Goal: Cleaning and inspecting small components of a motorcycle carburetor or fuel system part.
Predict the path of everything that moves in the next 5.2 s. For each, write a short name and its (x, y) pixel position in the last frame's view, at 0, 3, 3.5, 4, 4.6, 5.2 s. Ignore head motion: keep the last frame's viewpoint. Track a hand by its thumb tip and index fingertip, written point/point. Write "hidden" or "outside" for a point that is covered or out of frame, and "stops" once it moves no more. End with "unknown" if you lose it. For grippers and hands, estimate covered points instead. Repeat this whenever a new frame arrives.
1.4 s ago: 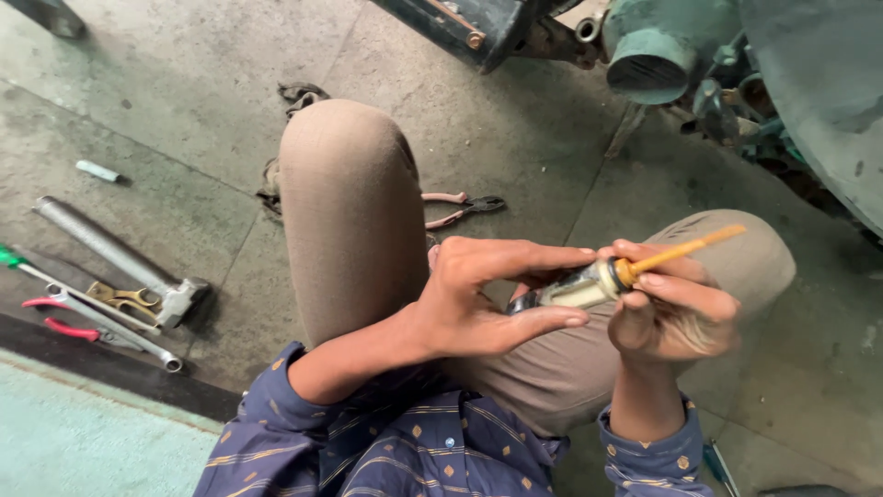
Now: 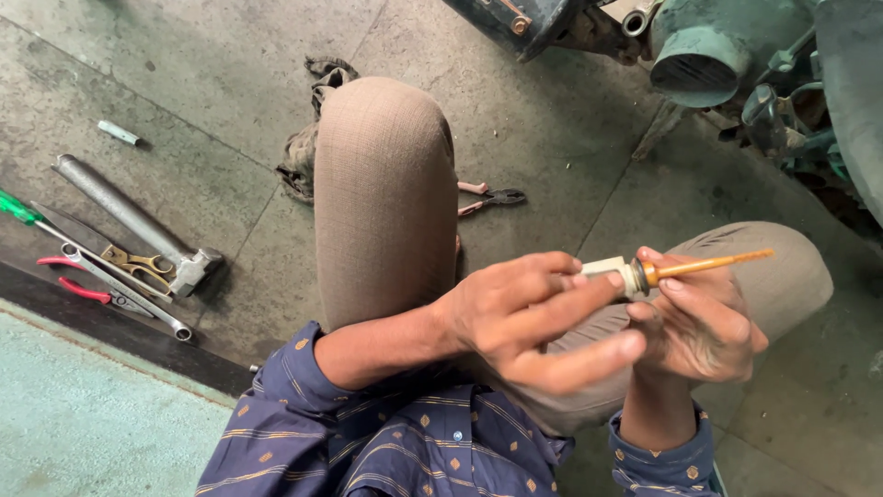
oil dipstick with orange stem and white cap: (646, 275) hidden (690, 28) (721, 265) (649, 284) (668, 274)
left hand: (586, 305)/(629, 325) (584, 220)/(587, 183) (573, 223)/(577, 184) (559, 215)/(541, 184) (566, 224)/(547, 195) (569, 233)/(552, 201)

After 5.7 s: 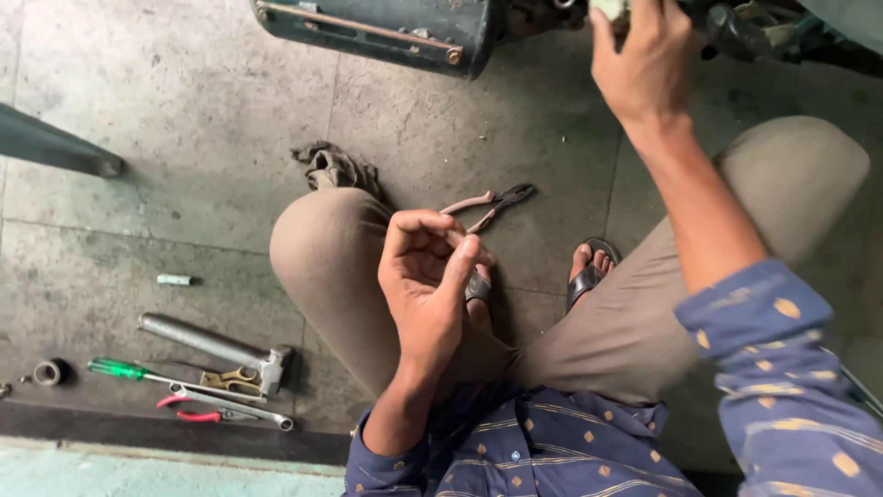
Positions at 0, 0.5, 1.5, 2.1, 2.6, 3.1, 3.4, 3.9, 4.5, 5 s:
oil dipstick with orange stem and white cap: (608, 10) (601, 4) hidden (651, 204) (625, 272) (606, 270) (603, 266) (604, 275) stops
left hand: (476, 242)/(450, 226) (466, 241)/(443, 228) (512, 247)/(492, 231) (497, 238)/(471, 217) (507, 241)/(485, 220) (509, 244)/(488, 227) (509, 245)/(488, 228) (509, 246)/(489, 231) stops
right hand: (601, 22)/outside (588, 11)/outside (601, 33)/(624, 24) (704, 195)/(676, 195) (646, 302)/(698, 281) (626, 296)/(677, 283) (622, 294)/(671, 279) (620, 301)/(668, 286) (622, 304)/(671, 292) (627, 309)/(674, 297)

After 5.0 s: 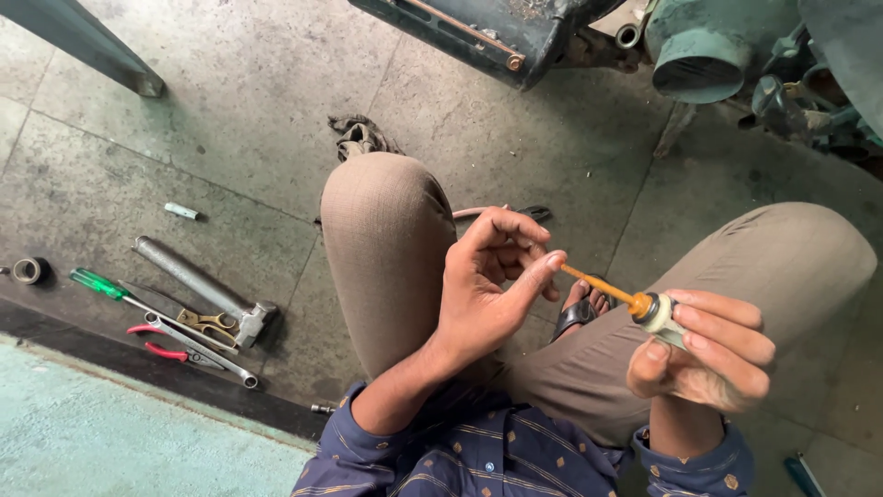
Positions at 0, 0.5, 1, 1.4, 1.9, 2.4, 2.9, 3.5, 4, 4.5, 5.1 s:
oil dipstick with orange stem and white cap: (643, 306) (644, 311) (693, 310) (677, 319) (640, 319) (638, 307) (718, 238) (654, 231) (663, 310) (630, 314) (654, 317)
left hand: (556, 257)/(542, 238) (561, 266)/(548, 244) (561, 270)/(555, 249) (565, 269)/(567, 259) (564, 263)/(567, 260) (562, 263)/(567, 258) (557, 262)/(564, 258) (571, 272)/(568, 266) (572, 267)/(561, 265) (568, 265)/(558, 261) (565, 263)/(556, 271)
right hand: (657, 340)/(706, 338) (657, 341)/(704, 341) (709, 346)/(756, 337) (687, 349)/(736, 351) (647, 339)/(679, 342) (649, 332)/(680, 331) (734, 268)/(748, 240) (673, 255)/(683, 239) (669, 327)/(692, 289) (632, 337)/(665, 303) (653, 342)/(685, 306)

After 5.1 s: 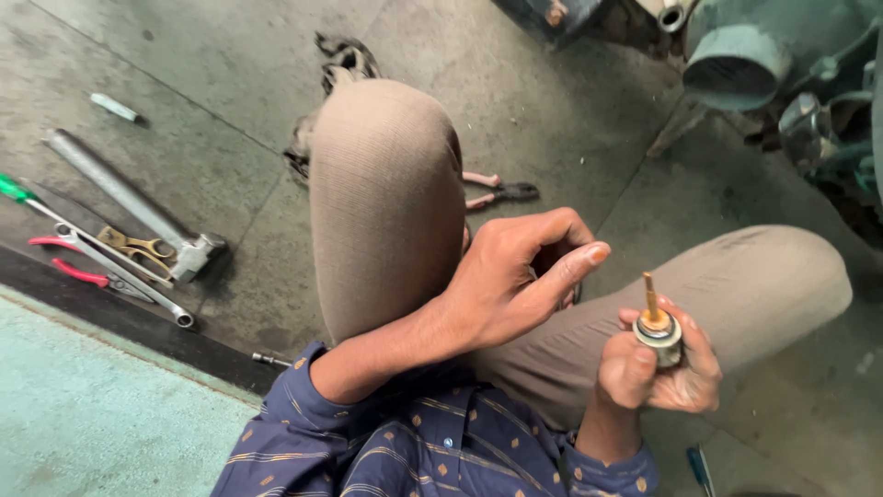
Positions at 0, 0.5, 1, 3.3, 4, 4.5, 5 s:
oil dipstick with orange stem and white cap: (655, 324) (642, 305) (616, 298) hidden hidden (640, 246) (684, 283)
left hand: (601, 254)/(585, 262) (586, 247)/(561, 265) (589, 248)/(570, 268) unknown
right hand: (651, 349)/(687, 318) (642, 328)/(674, 300) (618, 315)/(644, 287) unknown

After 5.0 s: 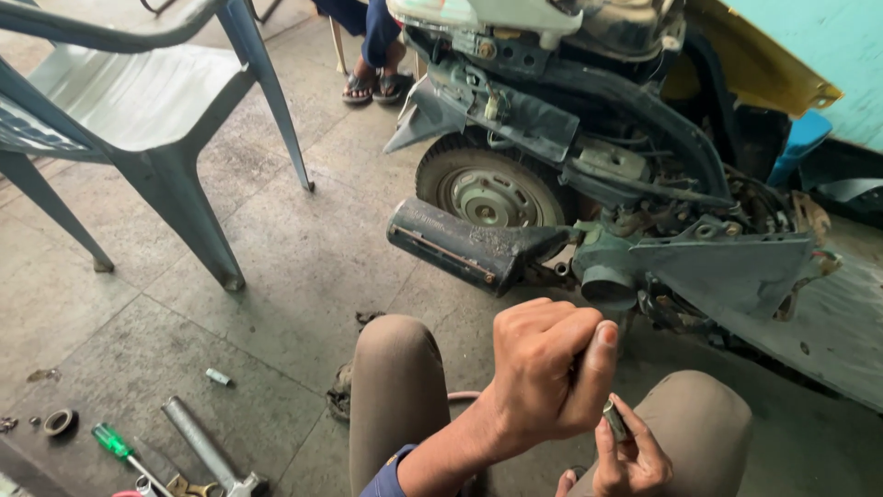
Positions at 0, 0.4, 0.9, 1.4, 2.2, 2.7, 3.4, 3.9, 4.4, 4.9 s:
oil dipstick with orange stem and white cap: (614, 420) (624, 433) (635, 423) (623, 422) (632, 413) (583, 367) (590, 350) (595, 338) (578, 272) (574, 269)
dirty grey-brown rag: (342, 387) (342, 387) (342, 387) (342, 387) (342, 387) (380, 337) (489, 283) (476, 302) (491, 316) (461, 319)
left hand: (609, 326)/(586, 355) (566, 325)/(550, 347) (586, 349)/(563, 365) (588, 351)/(569, 367) (333, 297)/(337, 279) (363, 366)/(362, 355) (492, 309)/(475, 279) (487, 312)/(471, 294) (511, 324)/(493, 297) (497, 317)/(472, 287)
right hand: (579, 453)/(599, 415) (642, 446)/(616, 419) (647, 442)/(646, 419) (629, 443)/(644, 418) (641, 432)/(640, 416) (589, 378)/(586, 373) (514, 360)/(510, 354) (598, 345)/(605, 340) (581, 284)/(587, 269) (575, 274)/(578, 270)

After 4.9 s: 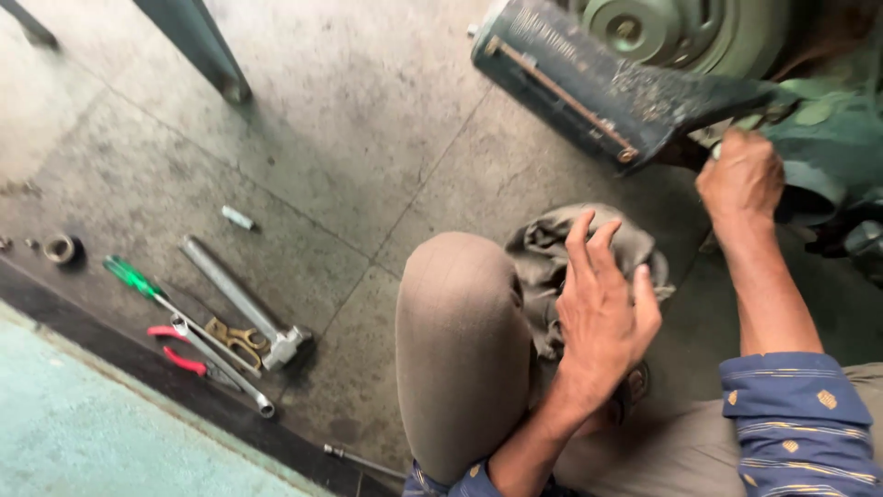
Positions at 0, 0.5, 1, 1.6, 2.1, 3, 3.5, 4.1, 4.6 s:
oil dipstick with orange stem and white cap: (717, 150) (749, 222) (802, 343) (758, 352) (761, 346) (796, 378) (787, 378) (787, 372) (796, 371)
dirty grey-brown rag: (579, 262) (631, 275) (646, 290) (664, 310) (666, 309) (679, 329) (680, 338) (686, 339) (689, 337)
left hand: (643, 275)/(613, 223) (668, 271)/(654, 254) (674, 280)/(653, 272) (695, 294)/(665, 291) (699, 292)/(669, 293) (702, 293)/(674, 294) (697, 303)/(671, 298) (706, 309)/(678, 301) (708, 309)/(681, 301)
right hand: (718, 159)/(724, 154) (710, 153)/(717, 143) (822, 368)/(843, 352) (775, 371)/(803, 354) (780, 366)/(807, 350) (807, 390)/(820, 408) (806, 375)/(817, 413) (813, 364)/(819, 407) (817, 358)/(827, 403)

